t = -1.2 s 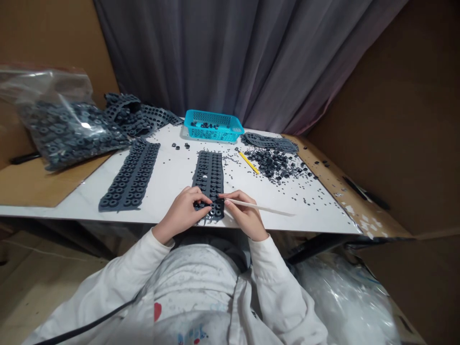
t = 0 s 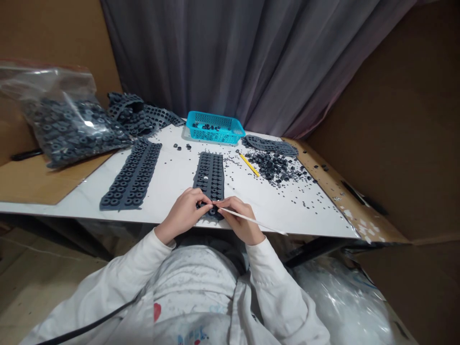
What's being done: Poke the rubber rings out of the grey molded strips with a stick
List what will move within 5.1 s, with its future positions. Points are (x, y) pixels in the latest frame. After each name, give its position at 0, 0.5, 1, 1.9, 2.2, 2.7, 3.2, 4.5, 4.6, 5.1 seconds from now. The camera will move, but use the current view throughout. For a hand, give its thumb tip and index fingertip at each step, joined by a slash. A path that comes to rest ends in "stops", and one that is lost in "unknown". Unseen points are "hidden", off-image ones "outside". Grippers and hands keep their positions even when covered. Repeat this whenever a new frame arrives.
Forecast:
thin white stick: (252, 220) (251, 222) (250, 225) (250, 226) (252, 221) (259, 212) (256, 215) (264, 218) stops
right hand: (220, 210)/(216, 209) (219, 211)/(215, 210) (218, 212)/(214, 212) (220, 210)/(216, 213) (223, 206)/(218, 205) (224, 206)/(223, 206) (220, 211)/(220, 210) (232, 199)/(229, 198) stops

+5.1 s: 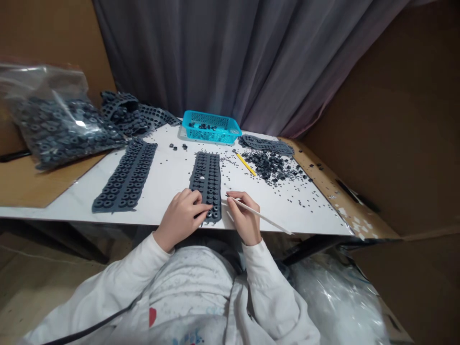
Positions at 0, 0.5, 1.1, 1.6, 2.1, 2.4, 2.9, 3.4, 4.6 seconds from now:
thin white stick: (260, 215) (261, 217) (253, 219) (250, 217) (250, 220) (249, 222) (251, 221) (250, 222) (254, 213)
left hand: (206, 209)/(211, 208) (207, 209)/(208, 214) (206, 209)/(207, 206) (206, 209)/(207, 209) (206, 208)/(207, 209) (206, 208)/(206, 209) (206, 208)/(207, 209) (207, 208)/(207, 208) (210, 233)/(221, 219)
right hand: (231, 197)/(228, 197) (230, 198)/(228, 197) (217, 210)/(216, 210) (215, 214)/(215, 214) (214, 213)/(214, 214) (215, 214)/(214, 213) (215, 213)/(215, 213) (215, 212)/(214, 212) (223, 209)/(222, 211)

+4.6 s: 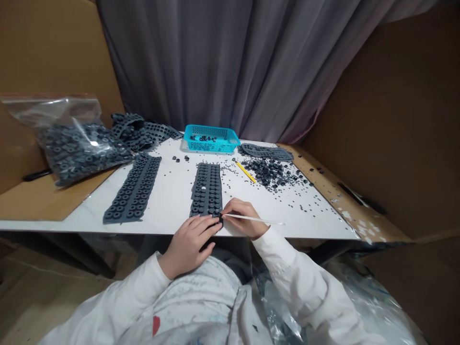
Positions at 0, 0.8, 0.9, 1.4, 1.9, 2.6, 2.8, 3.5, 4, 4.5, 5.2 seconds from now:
thin white stick: (253, 219) (254, 215) (251, 219) (245, 228) (248, 214) (248, 225) (251, 216) (253, 209) (249, 212) (249, 216) (248, 219)
left hand: (212, 241)/(222, 226) (213, 242)/(223, 228) (213, 242)/(222, 229) (213, 241)/(222, 229) (213, 242)/(222, 229) (213, 242)/(222, 229) (213, 242)/(223, 229) (205, 218)/(210, 212) (209, 210)/(210, 210) stops
right hand: (223, 216)/(222, 218) (225, 205)/(222, 205) (220, 211)/(219, 211) (217, 213)/(214, 215) (217, 216)/(216, 216) (220, 207)/(216, 209) (225, 200)/(222, 200) (220, 207)/(221, 208) (217, 214)/(219, 214) stops

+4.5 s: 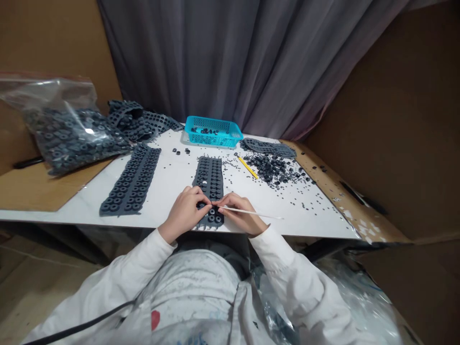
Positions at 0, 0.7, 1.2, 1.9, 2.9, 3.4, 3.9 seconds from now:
thin white stick: (252, 213) (251, 215) (250, 218) (256, 207) (258, 207) (255, 211) (249, 226)
left hand: (211, 204)/(211, 206) (210, 203)/(211, 206) (210, 204)/(211, 206) (208, 203)/(212, 202) (216, 206)/(216, 206) (213, 228)/(219, 223) (204, 240)/(218, 227)
right hand: (220, 209)/(221, 210) (219, 210)/(219, 211) (219, 207)/(219, 211) (228, 196)/(228, 197) (226, 205)/(227, 205) (224, 206)/(224, 206) (222, 201)/(221, 203)

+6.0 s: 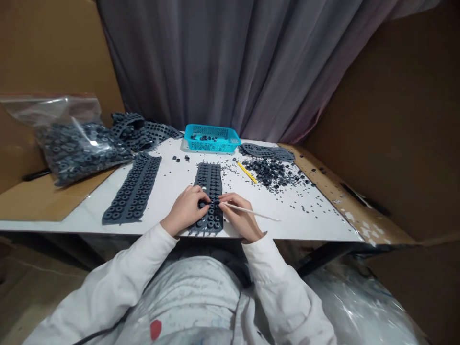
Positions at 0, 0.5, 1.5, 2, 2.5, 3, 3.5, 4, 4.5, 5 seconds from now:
thin white stick: (250, 211) (247, 212) (244, 217) (242, 217) (253, 207) (251, 212) (247, 214) stops

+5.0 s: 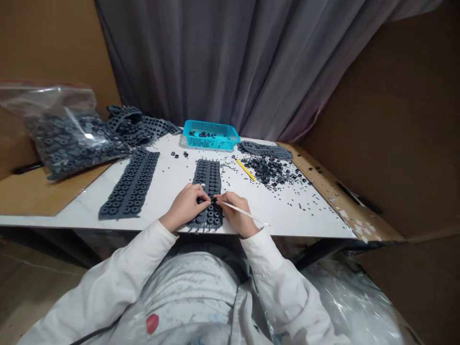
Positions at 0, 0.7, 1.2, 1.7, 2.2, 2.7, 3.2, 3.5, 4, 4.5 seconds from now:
thin white stick: (244, 213) (266, 211) (255, 208) (254, 207) (253, 210) (253, 212) (254, 209) (254, 209) (252, 211) (282, 201)
left hand: (210, 201)/(210, 203) (208, 214)/(213, 203) (215, 202)/(215, 202) (215, 202)/(215, 203) (215, 202)/(214, 203) (215, 201)/(214, 203) (215, 201)/(214, 203) (215, 201)/(214, 203) (215, 201)/(214, 204) (212, 214)/(216, 209)
right hand: (219, 200)/(218, 206) (240, 192)/(244, 196) (224, 200)/(225, 201) (223, 206)/(225, 207) (223, 206)/(223, 207) (224, 205)/(223, 207) (224, 205)/(224, 207) (224, 205)/(223, 207) (224, 205)/(222, 207) (245, 191)/(246, 195)

